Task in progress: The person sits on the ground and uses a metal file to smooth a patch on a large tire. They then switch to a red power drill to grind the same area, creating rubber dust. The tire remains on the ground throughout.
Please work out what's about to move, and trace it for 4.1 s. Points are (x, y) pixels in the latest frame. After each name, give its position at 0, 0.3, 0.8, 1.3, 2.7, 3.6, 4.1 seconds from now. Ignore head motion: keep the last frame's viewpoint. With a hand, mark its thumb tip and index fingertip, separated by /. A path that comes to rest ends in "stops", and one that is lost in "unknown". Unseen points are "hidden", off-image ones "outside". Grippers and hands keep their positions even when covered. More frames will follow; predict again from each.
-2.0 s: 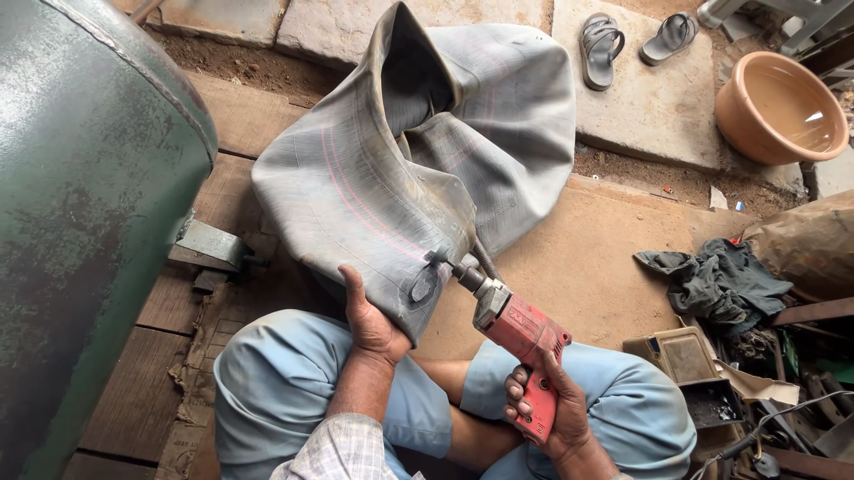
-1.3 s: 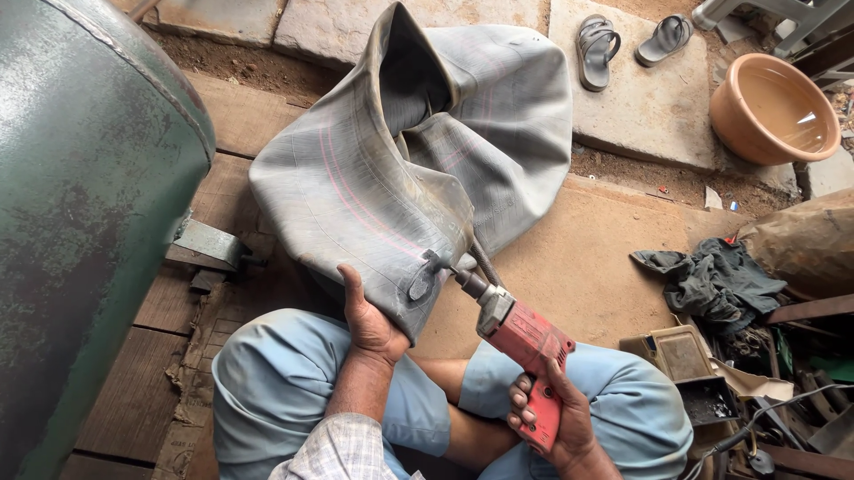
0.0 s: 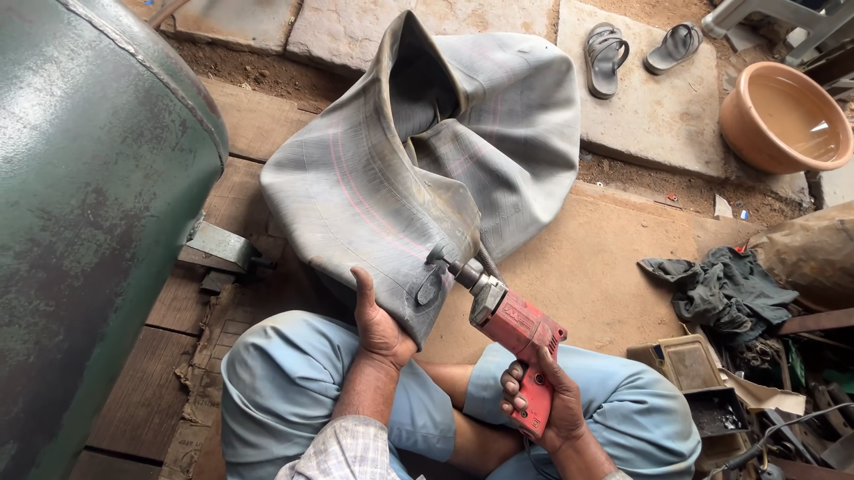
left hand: (352, 271)/(396, 251) (351, 270)/(399, 252) (349, 270)/(401, 251) (351, 270)/(395, 251) (361, 276)/(402, 261) (360, 276)/(400, 259) (372, 276)/(403, 265)

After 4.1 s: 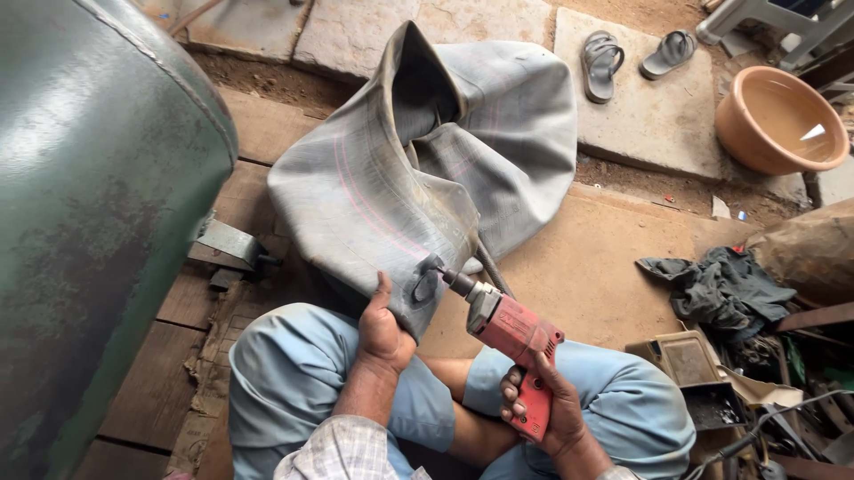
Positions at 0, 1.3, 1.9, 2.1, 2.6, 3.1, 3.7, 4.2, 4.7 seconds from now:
right hand: (544, 354)/(516, 377) (547, 360)/(521, 380) (540, 361)/(516, 359) (544, 360)/(515, 372) (545, 356)/(518, 380) (545, 361)/(517, 387) (550, 361)/(522, 385) (547, 364)/(519, 390) (549, 357)/(521, 382)

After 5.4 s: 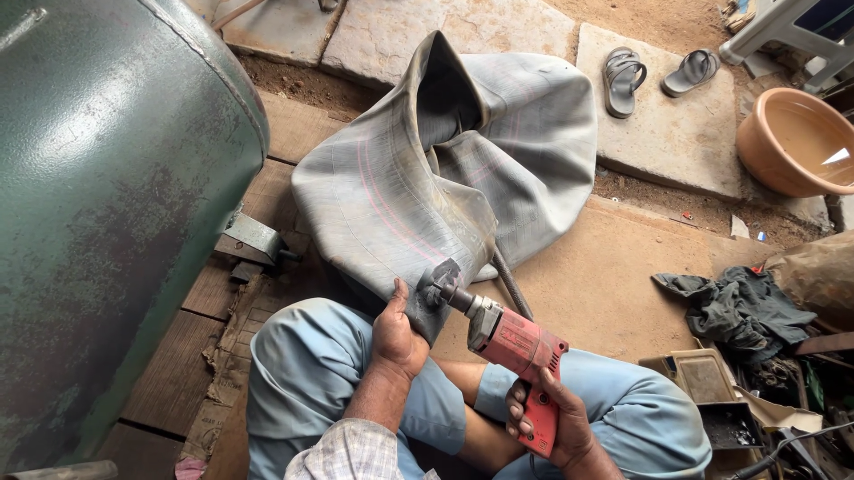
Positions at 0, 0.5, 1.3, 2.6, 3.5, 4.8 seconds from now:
right hand: (550, 368)/(522, 393) (552, 369)/(524, 392) (554, 375)/(526, 398) (561, 361)/(533, 383) (553, 372)/(524, 397) (555, 384)/(530, 411)

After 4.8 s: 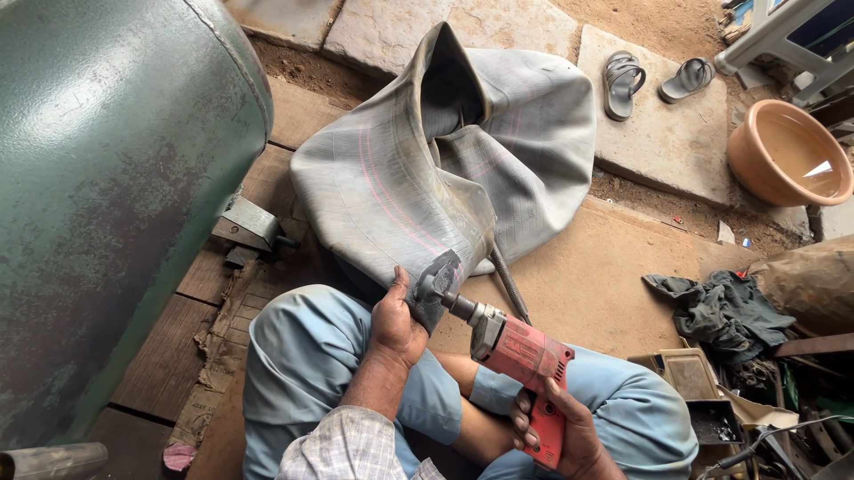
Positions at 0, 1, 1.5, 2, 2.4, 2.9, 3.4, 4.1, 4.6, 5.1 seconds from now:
red power drill: (524, 355) (525, 355) (525, 347) (525, 358) (521, 356) (526, 362) (533, 367) (531, 365) (530, 367) (539, 369)
right hand: (553, 379)/(527, 405) (554, 382)/(527, 407) (554, 372)/(525, 395) (555, 384)/(528, 409) (552, 381)/(525, 406) (556, 387)/(530, 413) (564, 393)/(537, 418) (562, 393)/(534, 419) (561, 397)/(533, 421) (571, 397)/(542, 422)

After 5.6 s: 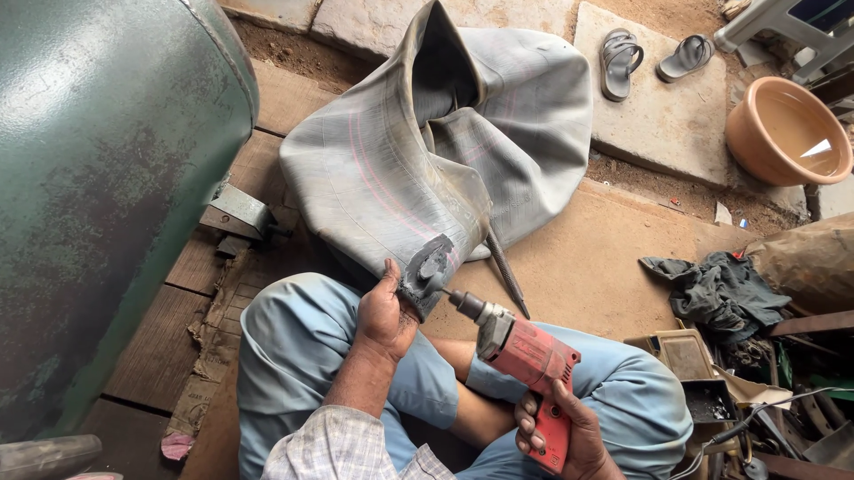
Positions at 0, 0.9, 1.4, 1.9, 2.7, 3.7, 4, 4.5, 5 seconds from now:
red power drill: (530, 355) (531, 345) (525, 346) (523, 347) (524, 338) (530, 346) (528, 349) stops
left hand: (387, 258)/(416, 256) (388, 259)/(420, 256) (389, 259)/(419, 255) (405, 258)/(420, 254) (379, 257)/(407, 248) stops
right hand: (561, 380)/(533, 407) (561, 370)/(531, 396) (555, 372)/(526, 397) (555, 371)/(526, 397) (558, 363)/(527, 389) (561, 371)/(532, 396) (559, 375)/(531, 402) stops

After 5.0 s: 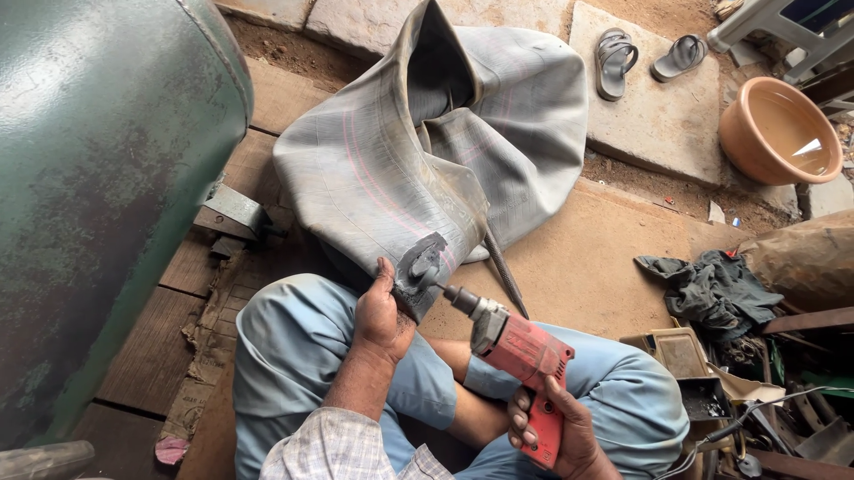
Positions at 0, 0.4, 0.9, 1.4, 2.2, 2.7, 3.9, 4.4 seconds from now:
red power drill: (523, 351) (530, 340) (531, 333) (531, 328) (527, 327) (522, 328) (527, 335) (521, 337)
left hand: (381, 258)/(410, 254) (380, 259)/(408, 254) (396, 247)/(426, 247) (397, 247)/(428, 246) (397, 248)/(428, 241) (393, 250)/(430, 243) (390, 252)/(425, 246) (389, 253)/(424, 247)
right hand: (554, 375)/(526, 403) (560, 365)/(530, 389) (561, 359)/(531, 381) (560, 350)/(531, 372) (557, 349)/(526, 371) (552, 352)/(522, 375) (556, 360)/(525, 382) (551, 360)/(522, 384)

